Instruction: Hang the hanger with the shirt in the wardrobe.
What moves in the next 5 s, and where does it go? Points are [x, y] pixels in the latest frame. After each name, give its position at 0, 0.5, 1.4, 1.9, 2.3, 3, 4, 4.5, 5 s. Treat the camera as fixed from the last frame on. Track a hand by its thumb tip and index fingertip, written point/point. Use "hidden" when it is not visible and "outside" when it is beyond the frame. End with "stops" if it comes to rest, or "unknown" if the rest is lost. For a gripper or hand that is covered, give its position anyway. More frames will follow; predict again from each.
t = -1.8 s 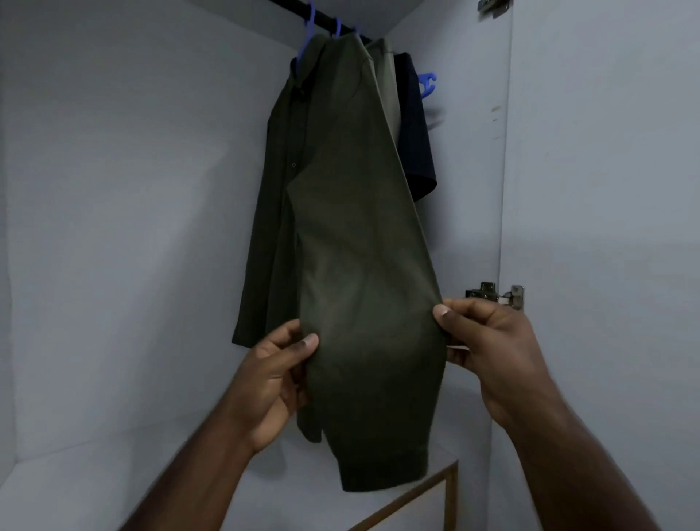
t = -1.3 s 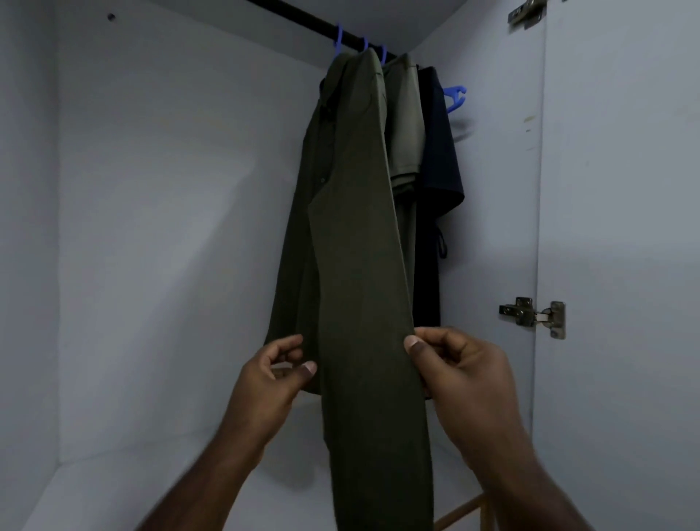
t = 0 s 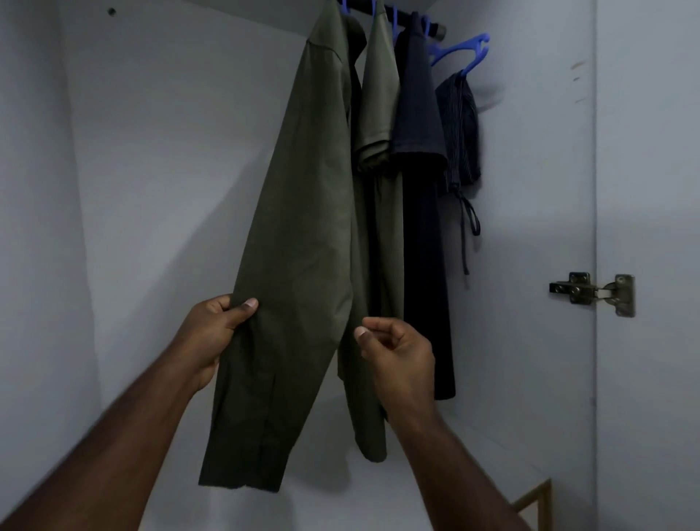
olive green shirt on a blue hanger: [315, 230] [314, 233] [404, 219] [396, 223] [387, 228] [380, 233] [386, 223] [374, 244] [362, 245]
left hand: [257, 300]/[263, 301] [262, 298]/[267, 299] [384, 304]/[360, 280] [454, 341]/[468, 296] [451, 352]/[465, 318] [433, 358]/[444, 322] [265, 301]/[253, 286] [275, 303]/[264, 295] [237, 295]/[238, 294]
right hand: [361, 329]/[366, 319] [385, 320]/[383, 320] [533, 294]/[535, 288] [539, 300]/[532, 293] [552, 277]/[524, 289] [500, 298]/[507, 280] [301, 282]/[302, 266] [276, 300]/[277, 283] [270, 298]/[275, 285]

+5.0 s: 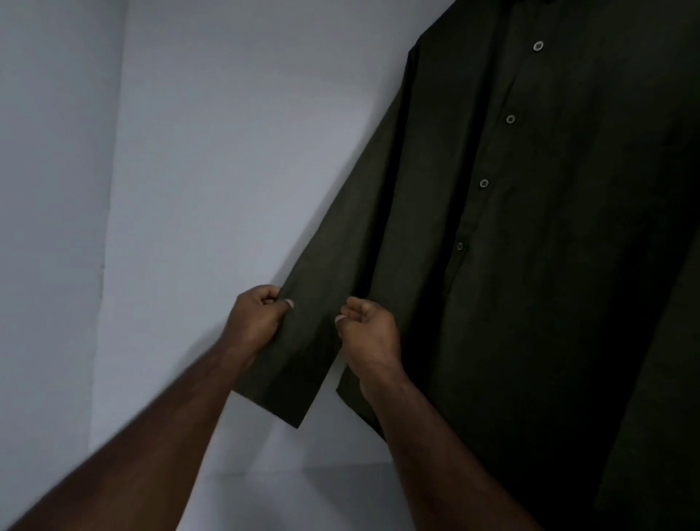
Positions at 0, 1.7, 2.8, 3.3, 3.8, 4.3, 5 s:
olive green shirt on a blue hanger: [525, 268] [586, 250] [615, 266] [584, 245] [580, 250] stops
left hand: [291, 301]/[293, 300] [202, 323]/[225, 291] [518, 404]/[476, 338] [473, 427]/[468, 375] [440, 456]/[435, 398] [449, 480]/[434, 399] outside
right hand: [338, 319]/[348, 299] [330, 350]/[337, 327] [476, 481]/[471, 477] [498, 451]/[509, 413] [467, 439]/[481, 394] [469, 469]/[490, 395] outside

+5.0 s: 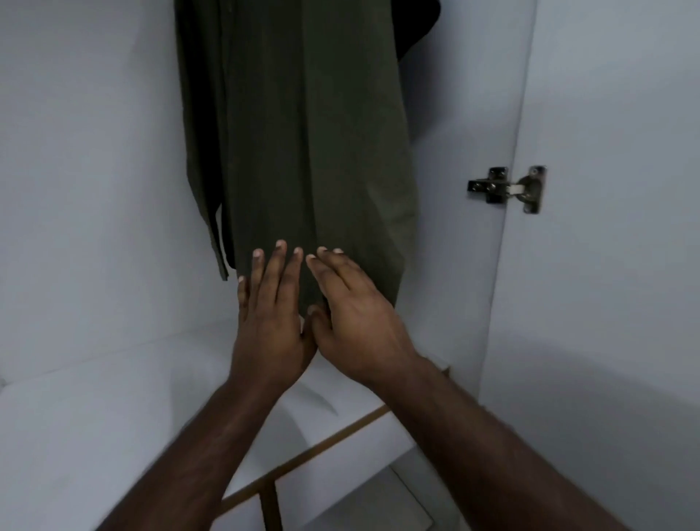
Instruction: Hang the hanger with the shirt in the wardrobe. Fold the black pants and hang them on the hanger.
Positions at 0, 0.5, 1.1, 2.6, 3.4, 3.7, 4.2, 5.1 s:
left hand: [310, 310]/[293, 251] [481, 416]/[460, 336] unknown
right hand: [321, 306]/[315, 255] [488, 417]/[505, 346] unknown

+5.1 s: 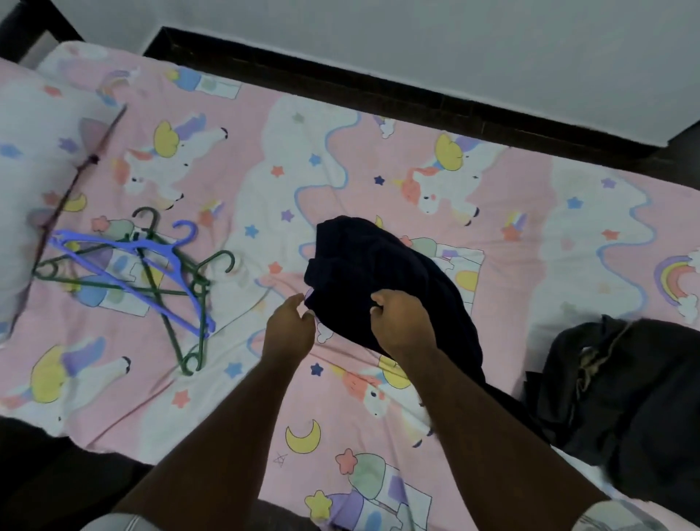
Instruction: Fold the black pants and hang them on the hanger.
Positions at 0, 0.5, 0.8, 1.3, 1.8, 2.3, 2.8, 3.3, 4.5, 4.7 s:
black drawstring pants: [394, 279] [376, 313] [376, 318] [392, 304] [406, 301] [442, 250] hidden [548, 161] [640, 142] [623, 63]
left hand: [308, 313]/[300, 298] [304, 292]/[299, 281] [313, 297]/[313, 291] [272, 298]/[274, 299] [294, 284]/[290, 274] [250, 133]/[252, 99] unknown
right hand: [378, 305]/[374, 292] [339, 238]/[337, 231] [321, 234]/[324, 229] [359, 195]/[359, 195] [411, 195]/[410, 187] outside unknown

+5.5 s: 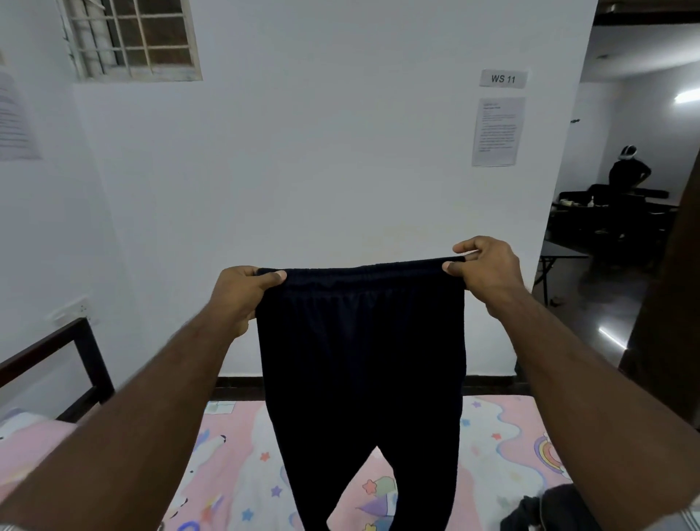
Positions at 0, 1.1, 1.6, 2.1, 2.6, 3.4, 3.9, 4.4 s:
black drawstring pants: [366, 400] [354, 406] [355, 406] [376, 360] [372, 370] [338, 445] [330, 462] [354, 437]
left hand: [286, 275]/[280, 279] [343, 286]/[347, 275] [324, 281]/[339, 268] [300, 216]/[313, 205] [315, 230]/[330, 223] [299, 292]/[313, 286] [295, 332]/[303, 323] [319, 340]/[324, 330]
right hand: [444, 265]/[454, 253] [363, 274]/[359, 263] [391, 308]/[398, 284] [379, 210]/[390, 188] [391, 227]/[403, 206] [374, 312]/[380, 299] [362, 347]/[371, 336] [379, 341]/[378, 334]

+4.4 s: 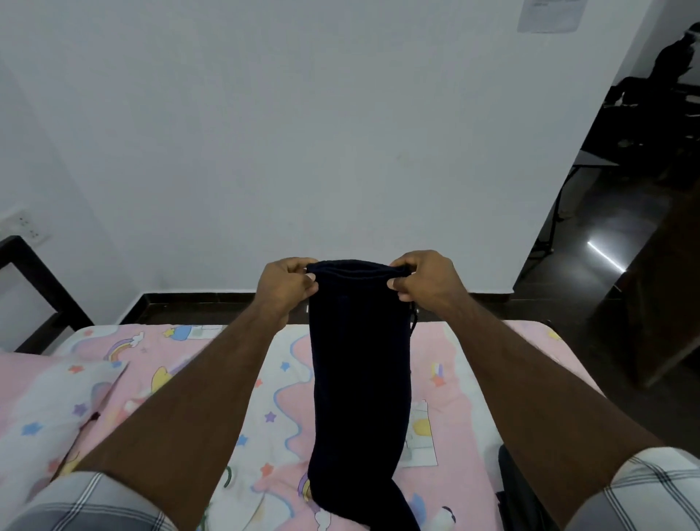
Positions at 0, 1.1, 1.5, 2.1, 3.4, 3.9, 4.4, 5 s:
black drawstring pants: [359, 405] [333, 374] [329, 523] outside outside outside outside [336, 518]
left hand: [311, 279]/[318, 267] [277, 301]/[285, 285] [261, 509]/[272, 492] outside/[280, 523] [271, 487]/[280, 468] outside outside outside/[276, 512]
right hand: [393, 284]/[392, 275] [385, 319]/[383, 294] outside/[371, 508] outside outside/[401, 518] outside outside outside

